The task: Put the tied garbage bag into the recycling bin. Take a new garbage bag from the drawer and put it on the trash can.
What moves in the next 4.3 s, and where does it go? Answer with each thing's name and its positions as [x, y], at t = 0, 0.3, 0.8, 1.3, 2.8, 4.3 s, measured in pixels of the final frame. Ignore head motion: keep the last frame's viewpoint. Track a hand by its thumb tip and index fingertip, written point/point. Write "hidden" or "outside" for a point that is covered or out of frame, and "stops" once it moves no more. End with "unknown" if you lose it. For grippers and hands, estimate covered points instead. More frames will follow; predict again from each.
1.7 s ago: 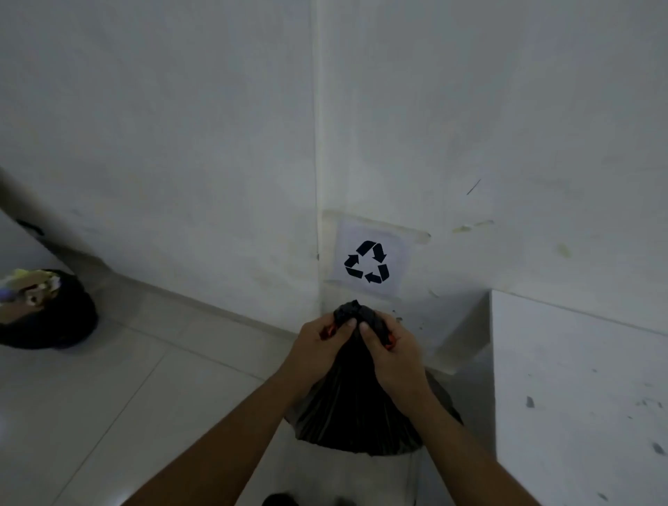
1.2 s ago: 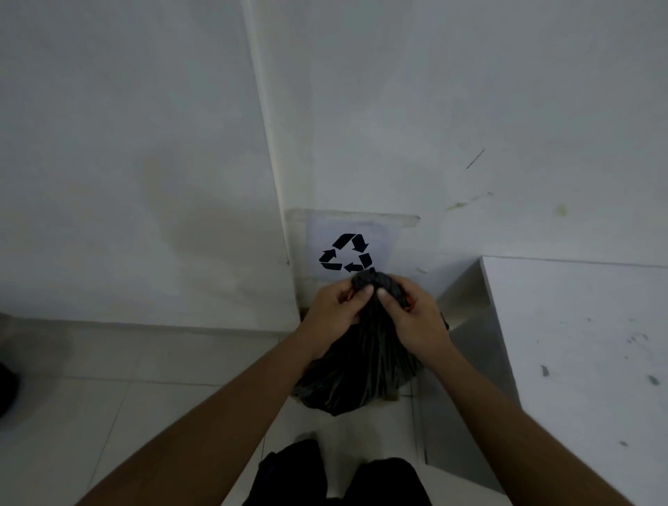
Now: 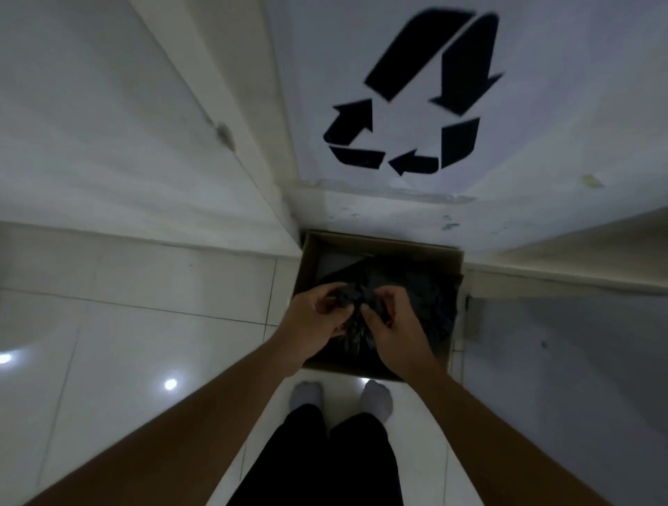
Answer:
left hand: [352, 308]/[352, 286] [354, 305]/[346, 286] [356, 317]/[352, 296] outside/[370, 457] unknown
right hand: [363, 306]/[372, 297] [395, 298]/[407, 293] [397, 316]/[415, 289] [493, 459]/[493, 401] unknown

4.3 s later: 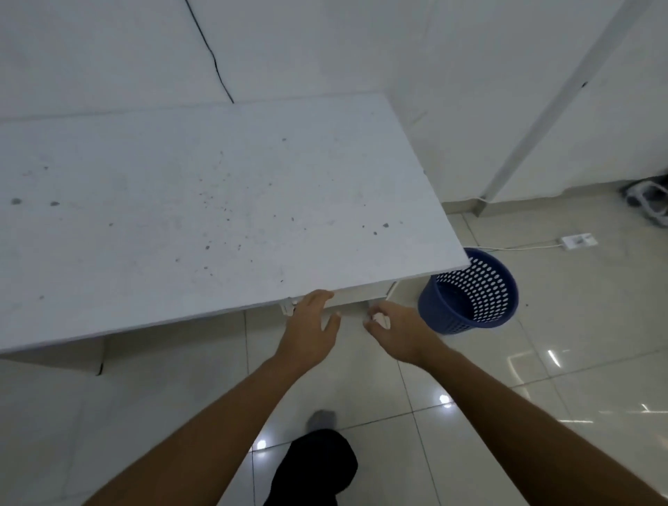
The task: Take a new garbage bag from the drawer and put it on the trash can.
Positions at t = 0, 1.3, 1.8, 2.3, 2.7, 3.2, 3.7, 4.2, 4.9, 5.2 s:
white desk drawer: [350, 295] [349, 273] [369, 330] [375, 364] [375, 366] [375, 365] [390, 413] stops
new dark gray garbage bag: hidden hidden hidden [360, 368] [360, 368] [360, 368] [360, 368] [351, 358] [364, 457] [353, 447]
left hand: [338, 312]/[333, 294] [321, 312]/[311, 294] [319, 336]/[284, 328] [321, 362]/[285, 355] [325, 370]/[289, 357] [335, 370]/[308, 359] [337, 333]/[317, 320] [332, 330]/[322, 318] [324, 383]/[320, 367] [328, 399]/[305, 381]
right hand: [366, 320]/[368, 314] [352, 270]/[349, 256] [364, 327]/[362, 322] [368, 363]/[367, 356] [364, 364]/[363, 359] [367, 363]/[361, 355] [362, 340]/[369, 336] [346, 323]/[354, 325] [369, 431]/[362, 392] [378, 386]/[370, 382]

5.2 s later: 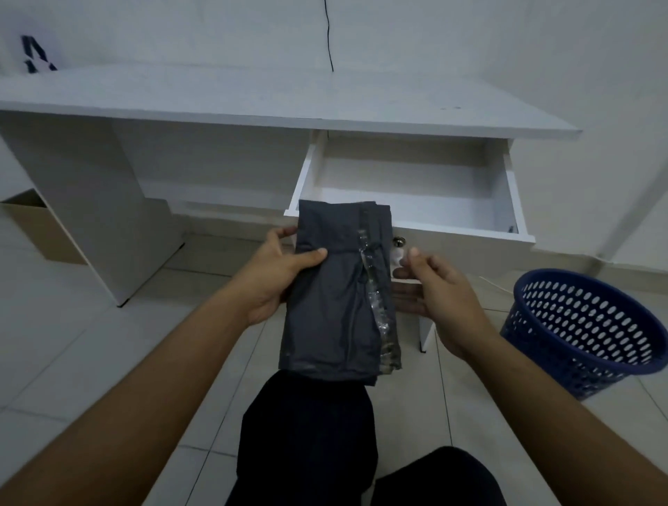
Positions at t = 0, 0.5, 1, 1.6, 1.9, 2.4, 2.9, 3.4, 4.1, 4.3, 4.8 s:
white desk drawer: [409, 214] [414, 210] [417, 195] [404, 162] [402, 161] [403, 164] hidden hidden hidden hidden hidden
new dark gray garbage bag: [339, 292] [346, 278] [351, 252] [332, 237] [343, 225] [375, 231] [621, 22] hidden outside outside outside
left hand: [326, 251]/[305, 233] [333, 248]/[337, 241] [335, 219]/[338, 207] [318, 214]/[319, 213] [331, 207]/[333, 206] [363, 225]/[364, 228] [542, 68]/[518, 128] unknown
right hand: [407, 251]/[395, 264] [400, 259]/[405, 247] [395, 253]/[405, 217] [404, 199]/[410, 158] [402, 186]/[410, 151] [414, 216]/[419, 204] [635, 136]/[601, 148] outside outside outside outside

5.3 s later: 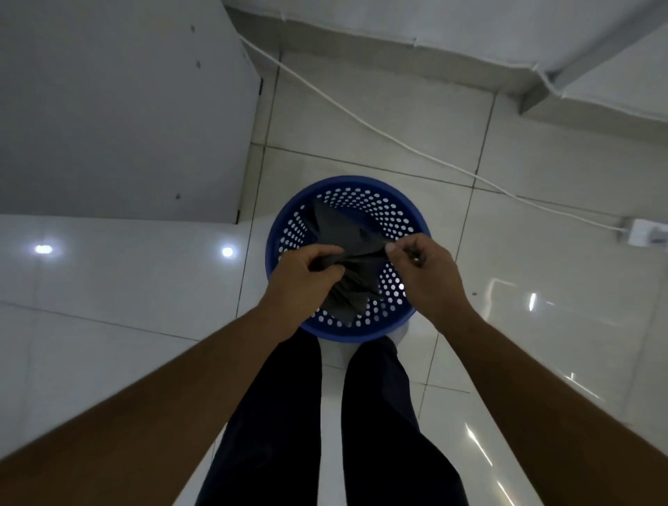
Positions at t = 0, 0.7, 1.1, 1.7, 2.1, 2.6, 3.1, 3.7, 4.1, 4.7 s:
new dark gray garbage bag: [348, 261] [346, 270] [353, 282] [355, 280] [342, 293] [354, 327] [338, 305] [332, 245] [340, 232] [346, 233]
left hand: [343, 266]/[346, 250] [322, 260]/[335, 252] [337, 276]/[338, 275] [302, 258]/[313, 263] [299, 252]/[317, 257] [278, 296]/[285, 301] [264, 269]/[252, 271] [261, 206]/[272, 200] [273, 205]/[278, 195] [296, 183]/[299, 169]
right hand: [390, 243]/[392, 251] [366, 256]/[365, 252] [391, 256]/[378, 252] [406, 270]/[394, 258] [403, 304]/[396, 300] [414, 298]/[411, 300] [406, 263]/[407, 264] [407, 182]/[385, 188] [393, 179]/[386, 179] [434, 167]/[442, 179]

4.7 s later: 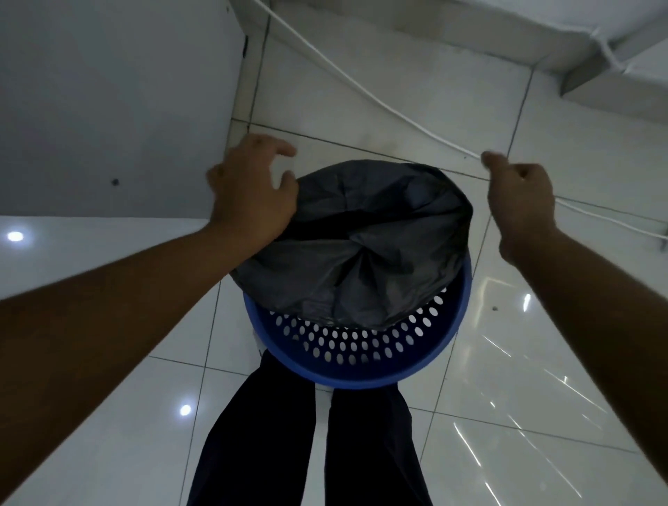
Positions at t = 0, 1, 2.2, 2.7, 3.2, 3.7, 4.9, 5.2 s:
new dark gray garbage bag: [357, 242] [344, 265] [344, 248] [365, 243] [365, 252] [368, 252] [342, 235] [346, 236]
left hand: [287, 168]/[292, 149] [272, 203]/[269, 199] [272, 193]/[270, 184] [265, 199]/[262, 193] [258, 213]/[234, 200] [289, 339]/[298, 352] [281, 348]/[284, 333] [286, 348]/[290, 342]
right hand: [485, 153]/[489, 170] [432, 219]/[427, 222] [417, 228]/[420, 235] [482, 213]/[490, 213] [492, 228]/[464, 240] [471, 290]/[459, 301] [411, 336]/[404, 320] [409, 341]/[402, 334]

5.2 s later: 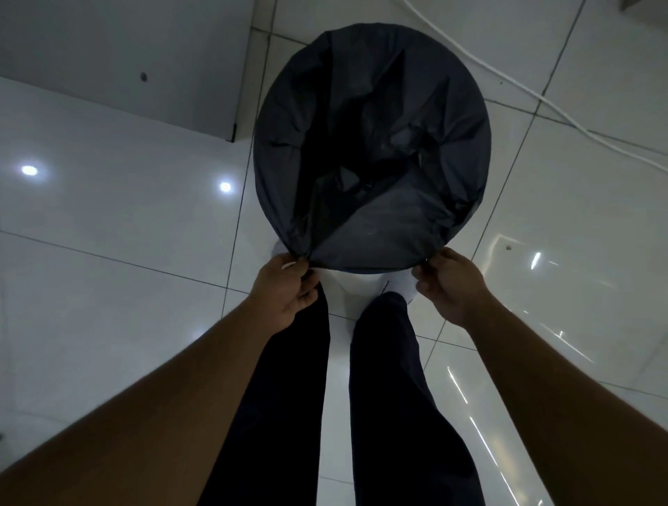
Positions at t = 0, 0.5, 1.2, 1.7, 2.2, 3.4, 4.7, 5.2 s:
new dark gray garbage bag: [372, 151] [367, 164] [367, 162] [355, 156] [355, 155] [356, 185] [360, 195] [361, 194]
left hand: [309, 259]/[311, 256] [316, 276]/[318, 269] [309, 265]/[306, 259] [240, 166]/[247, 161] [251, 162]/[267, 160] [347, 220]/[340, 184] [331, 248]/[313, 210] [337, 240]/[323, 210]
right hand: [425, 259]/[419, 253] [411, 281]/[401, 266] [406, 274]/[402, 258] [495, 146]/[469, 149] [479, 144]/[455, 157] [353, 211]/[350, 181] [374, 166]/[380, 163] [356, 247]/[365, 225]

